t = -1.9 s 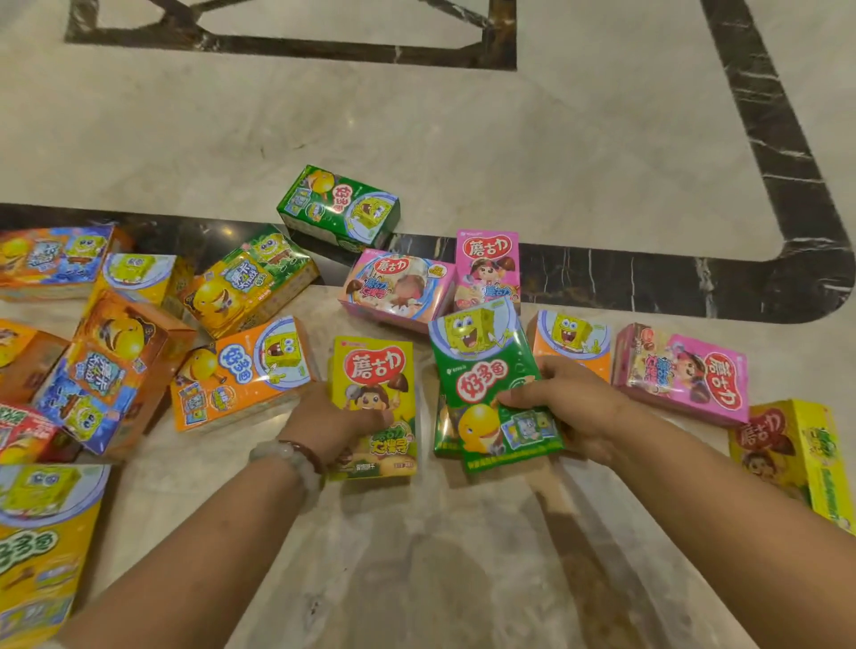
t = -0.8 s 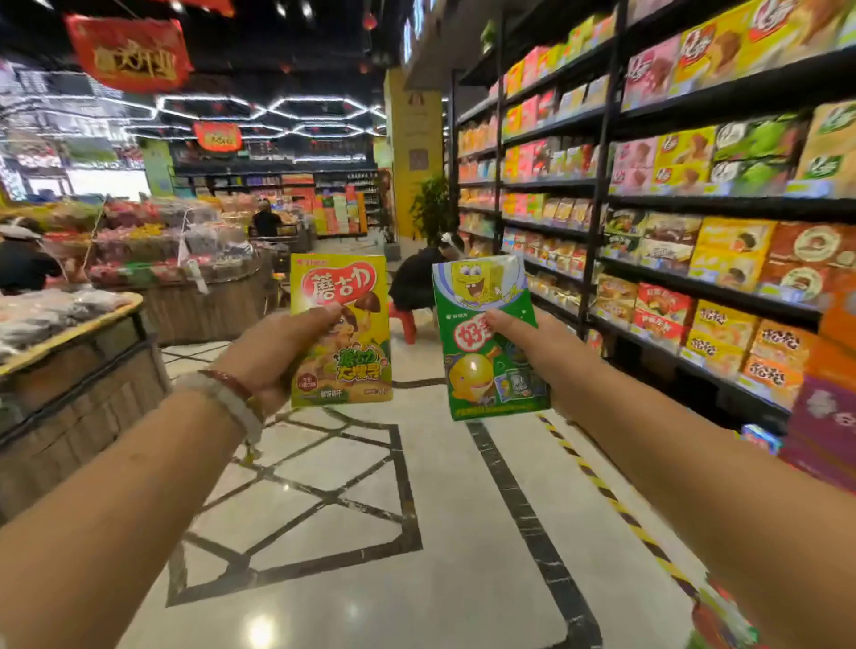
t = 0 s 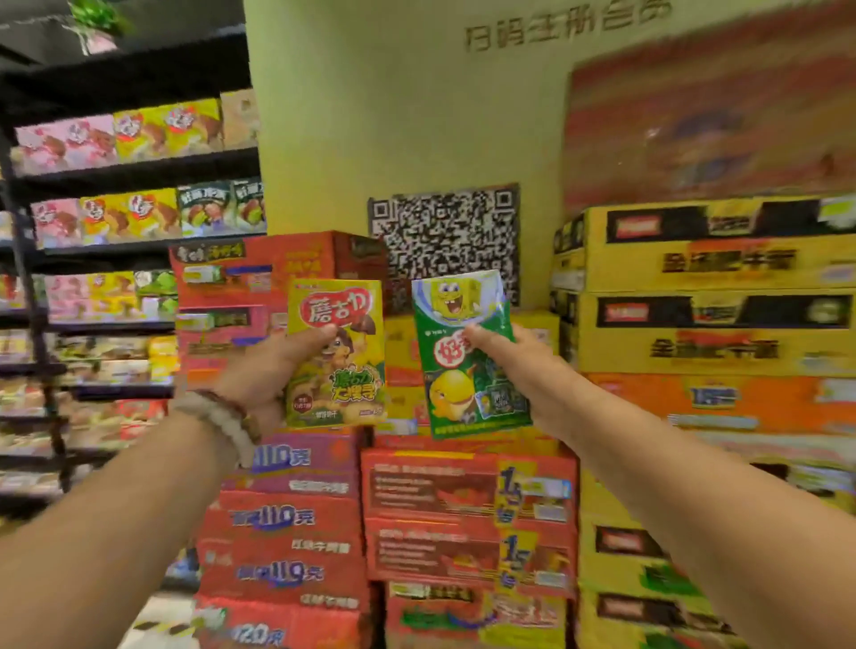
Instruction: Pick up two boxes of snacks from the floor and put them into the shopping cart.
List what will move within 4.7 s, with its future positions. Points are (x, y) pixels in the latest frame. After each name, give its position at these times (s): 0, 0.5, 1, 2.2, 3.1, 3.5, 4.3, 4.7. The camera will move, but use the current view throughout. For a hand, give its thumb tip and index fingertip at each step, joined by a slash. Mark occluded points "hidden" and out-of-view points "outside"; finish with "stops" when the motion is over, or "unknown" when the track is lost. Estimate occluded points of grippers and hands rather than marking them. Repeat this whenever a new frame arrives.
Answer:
yellow mushroom-chocolate snack box: (334, 353) (851, 305) outside outside outside outside outside outside
green SpongeBob snack box: (471, 353) outside outside hidden outside outside outside outside
left hand: (355, 326)/(365, 342) outside outside outside outside outside outside outside
right hand: (473, 315)/(475, 321) outside outside unknown

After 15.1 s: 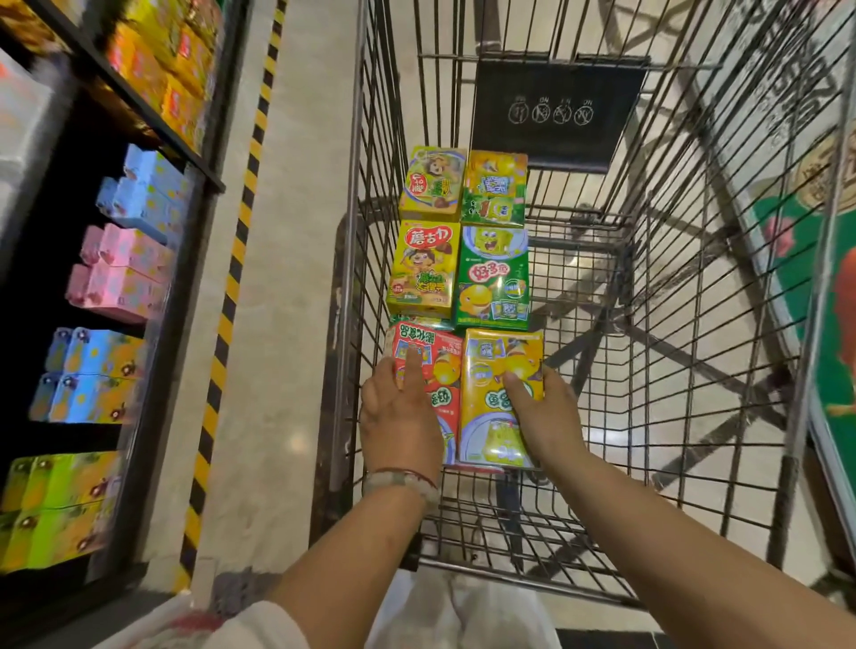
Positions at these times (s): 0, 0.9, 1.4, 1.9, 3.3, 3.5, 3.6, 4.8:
red SpongeBob snack box: (428, 388) (398, 404) hidden hidden hidden hidden hidden hidden
left hand: (424, 411)/(415, 363) (390, 256)/(387, 209) unknown
right hand: (508, 370)/(515, 368) (510, 264)/(526, 227) unknown

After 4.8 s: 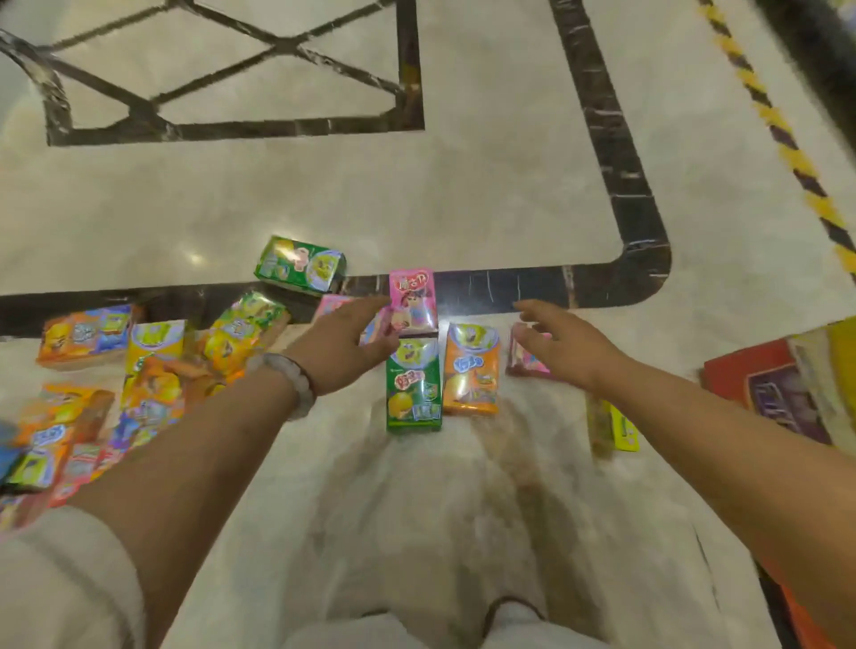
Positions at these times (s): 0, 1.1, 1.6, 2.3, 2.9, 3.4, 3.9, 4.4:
green SpongeBob snack box: (413, 383) (402, 317) hidden hidden hidden hidden hidden hidden
orange SpongeBob snack box: (471, 368) (478, 313) hidden hidden hidden hidden hidden hidden
left hand: (396, 334)/(390, 292) (411, 302)/(402, 301) unknown
right hand: (514, 324)/(514, 299) (472, 298)/(477, 297) unknown

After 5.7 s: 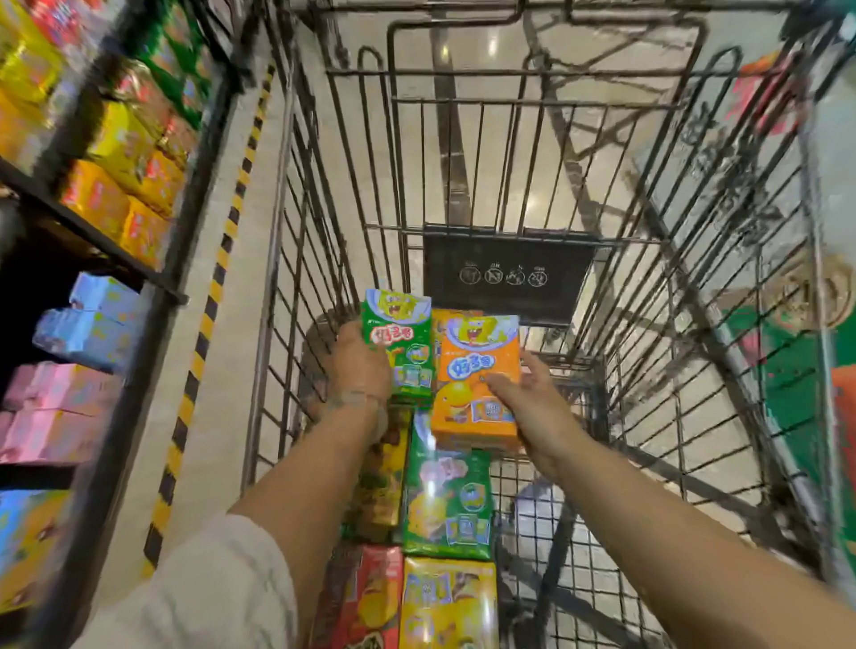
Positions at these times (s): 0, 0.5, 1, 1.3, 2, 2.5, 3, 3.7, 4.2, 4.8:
green SpongeBob snack box: (397, 345) (375, 331) (355, 327) (355, 327) hidden hidden hidden hidden hidden hidden
orange SpongeBob snack box: (477, 377) (444, 345) (446, 346) (446, 346) hidden hidden hidden hidden hidden hidden
left hand: (373, 337)/(367, 330) (383, 390)/(377, 369) (398, 323)/(393, 286) (192, 159)/(205, 8) unknown
right hand: (482, 380)/(498, 361) (452, 374)/(473, 345) (478, 327)/(488, 294) (446, 226)/(438, 134) unknown

